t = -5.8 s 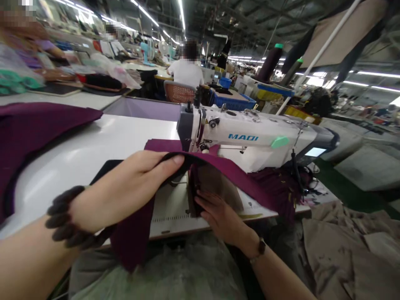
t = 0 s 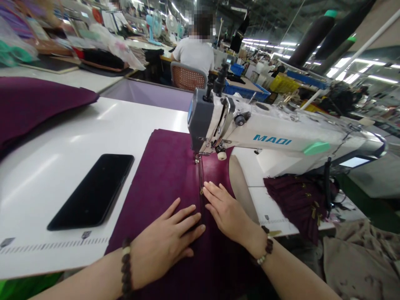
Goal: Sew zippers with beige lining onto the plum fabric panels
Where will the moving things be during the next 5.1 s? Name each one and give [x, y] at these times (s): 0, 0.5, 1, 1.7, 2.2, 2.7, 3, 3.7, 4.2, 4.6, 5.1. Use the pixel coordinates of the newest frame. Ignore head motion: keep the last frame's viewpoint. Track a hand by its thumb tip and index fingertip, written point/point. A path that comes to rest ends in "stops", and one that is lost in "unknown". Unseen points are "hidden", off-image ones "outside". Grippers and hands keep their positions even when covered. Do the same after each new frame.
plum fabric panel: [197, 215] [197, 215] [193, 210] [195, 203] [195, 205] [199, 202] [197, 196] [190, 181] [188, 174] [185, 171] [186, 170]
beige lining with zipper: [241, 185] [240, 184] [238, 182] [237, 177] [236, 178] [237, 177] [236, 174] [233, 166] stops
left hand: [191, 248]/[206, 229] [189, 247]/[206, 230] [191, 248]/[207, 229] [189, 241]/[206, 223] [190, 236]/[206, 218] [194, 230]/[206, 215] [197, 219]/[205, 206] [194, 196]/[201, 187] [192, 189]/[200, 181] [199, 199]/[200, 181] [198, 201]/[200, 182]
right hand: [209, 204]/[201, 191] [206, 203]/[200, 191] [205, 200]/[201, 193] [205, 194]/[201, 188] [212, 198]/[200, 186] [209, 195]/[201, 184] [207, 188]/[200, 176] [205, 172]/[200, 163] [203, 168]/[200, 161] [199, 171]/[199, 160] [203, 168]/[200, 161]

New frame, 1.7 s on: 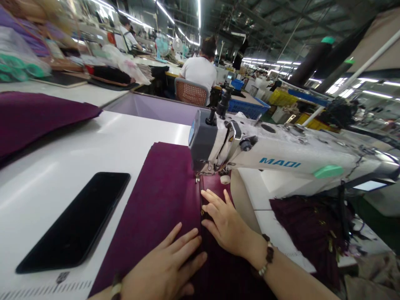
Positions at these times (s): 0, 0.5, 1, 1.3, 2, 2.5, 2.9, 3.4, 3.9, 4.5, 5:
plum fabric panel: [195, 232] [196, 235] [199, 231] [198, 223] [190, 204] [188, 194] [186, 191] [186, 190] [186, 188] stops
beige lining with zipper: [242, 200] [242, 202] [243, 201] [241, 197] [237, 187] [238, 182] stops
left hand: [187, 282]/[208, 258] [188, 276]/[208, 253] [194, 268]/[208, 248] [198, 254]/[207, 235] [194, 223]/[203, 211] [193, 213]/[202, 203] [200, 226]/[201, 204] [199, 228]/[202, 205] [200, 233]/[203, 201] stops
right hand: [207, 220]/[202, 212] [214, 226]/[202, 210] [212, 222]/[202, 207] [209, 212]/[202, 198] [207, 193]/[201, 181] [205, 188]/[201, 179] [200, 191]/[200, 178] [205, 188]/[201, 179] stops

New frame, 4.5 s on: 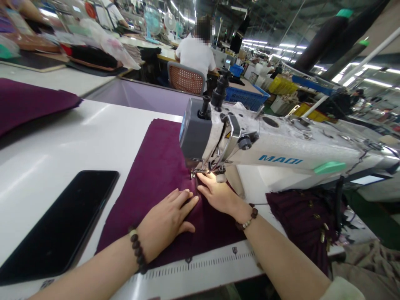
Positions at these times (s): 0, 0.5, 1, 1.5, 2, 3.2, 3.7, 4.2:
plum fabric panel: [181, 182] [180, 183] [180, 182] [181, 179] [179, 172] [181, 166] [182, 168] [187, 176]
left hand: [194, 229]/[198, 199] [192, 230]/[196, 199] [192, 228]/[196, 198] [192, 223]/[196, 195] [193, 209]/[196, 187] [194, 196]/[196, 181] [189, 193]/[194, 184] [182, 191]/[192, 183]
right hand: [199, 187]/[195, 174] [200, 186]/[197, 175] [198, 187]/[197, 174] [198, 182]/[195, 176] [198, 176]/[195, 176] [202, 175]/[199, 177] unknown

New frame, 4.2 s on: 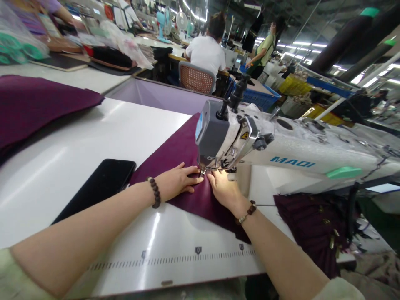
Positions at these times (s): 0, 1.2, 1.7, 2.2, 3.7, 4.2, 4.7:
plum fabric panel: [196, 173] [242, 184] [242, 186] [247, 179] [254, 186] [246, 185] [243, 189]
beige lining with zipper: [244, 178] [229, 229] [229, 229] [229, 229] hidden hidden hidden
left hand: [192, 187]/[201, 181] [187, 186]/[195, 184] [195, 178]/[198, 179] [201, 183]/[198, 185] [204, 182]/[209, 186] [202, 188]/[201, 190] [208, 199]/[201, 183]

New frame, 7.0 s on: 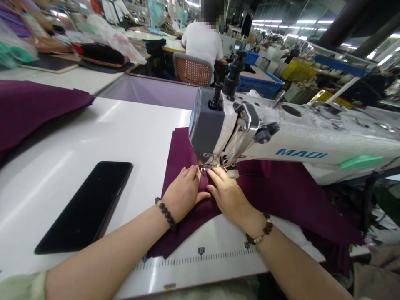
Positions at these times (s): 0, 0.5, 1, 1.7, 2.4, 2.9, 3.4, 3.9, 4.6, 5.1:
plum fabric panel: [239, 185] [240, 185] [240, 183] [241, 181] [243, 181] [242, 181] [233, 183] [218, 229] [211, 229] [210, 227]
left hand: [208, 195]/[201, 172] [208, 195]/[200, 172] [208, 194]/[201, 172] [209, 196]/[202, 170] [209, 193]/[202, 171] [209, 190]/[204, 171] [202, 183]/[199, 168] [203, 198]/[204, 181] [201, 202]/[205, 183] [200, 203]/[204, 180]
right hand: [210, 184]/[207, 170] [211, 184]/[205, 170] [211, 185]/[207, 171] [212, 184]/[205, 172] [211, 183]/[206, 170] [210, 182]/[206, 169] [222, 195]/[224, 173] [219, 203]/[208, 189] [215, 209]/[204, 190] [212, 206]/[205, 191]

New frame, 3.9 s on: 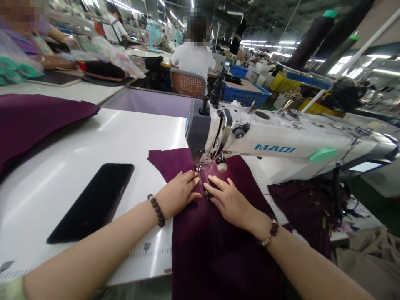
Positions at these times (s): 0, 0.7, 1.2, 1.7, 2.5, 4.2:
plum fabric panel: [212, 221] [206, 222] [205, 219] [204, 220] [204, 219] [206, 244]
right hand: [212, 197]/[202, 186] [209, 203]/[199, 187] [206, 200]/[200, 188] [206, 200]/[200, 188] [206, 199]/[200, 187] outside/[209, 253]

